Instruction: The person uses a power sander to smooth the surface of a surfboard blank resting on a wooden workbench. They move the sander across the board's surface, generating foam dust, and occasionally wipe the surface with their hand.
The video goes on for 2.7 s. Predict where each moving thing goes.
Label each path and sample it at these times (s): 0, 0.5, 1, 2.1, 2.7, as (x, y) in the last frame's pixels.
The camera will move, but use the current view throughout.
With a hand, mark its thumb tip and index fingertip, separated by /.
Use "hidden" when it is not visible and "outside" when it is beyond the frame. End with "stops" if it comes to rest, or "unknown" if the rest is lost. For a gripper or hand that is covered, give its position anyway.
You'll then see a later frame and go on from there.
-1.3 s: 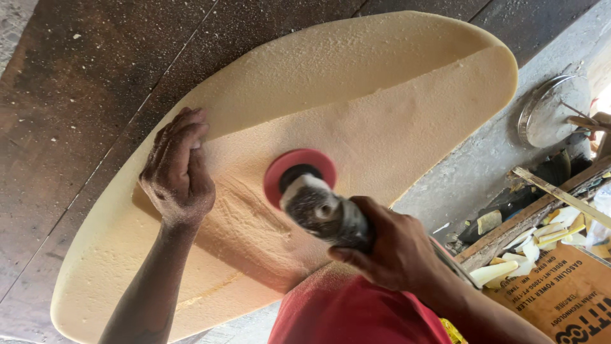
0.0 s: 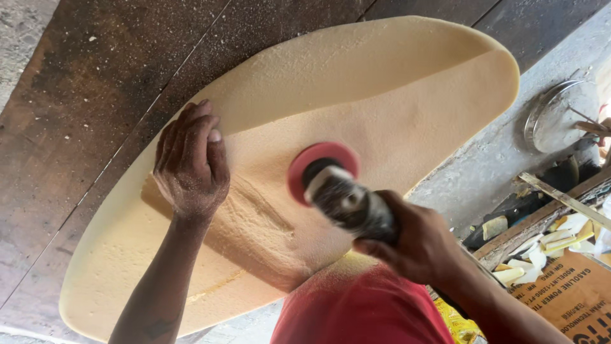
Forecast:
power sander with red disc: (351, 204) (402, 181) (519, 142) (461, 141) (400, 199)
left hand: (210, 127)/(214, 119) (207, 127)/(213, 119) (206, 127)/(213, 119) (194, 142)/(203, 126) (212, 122)/(209, 110)
right hand: (360, 246)/(372, 201) (398, 219)/(413, 184) (509, 165)/(503, 153) (452, 161)/(453, 157) (402, 238)/(414, 199)

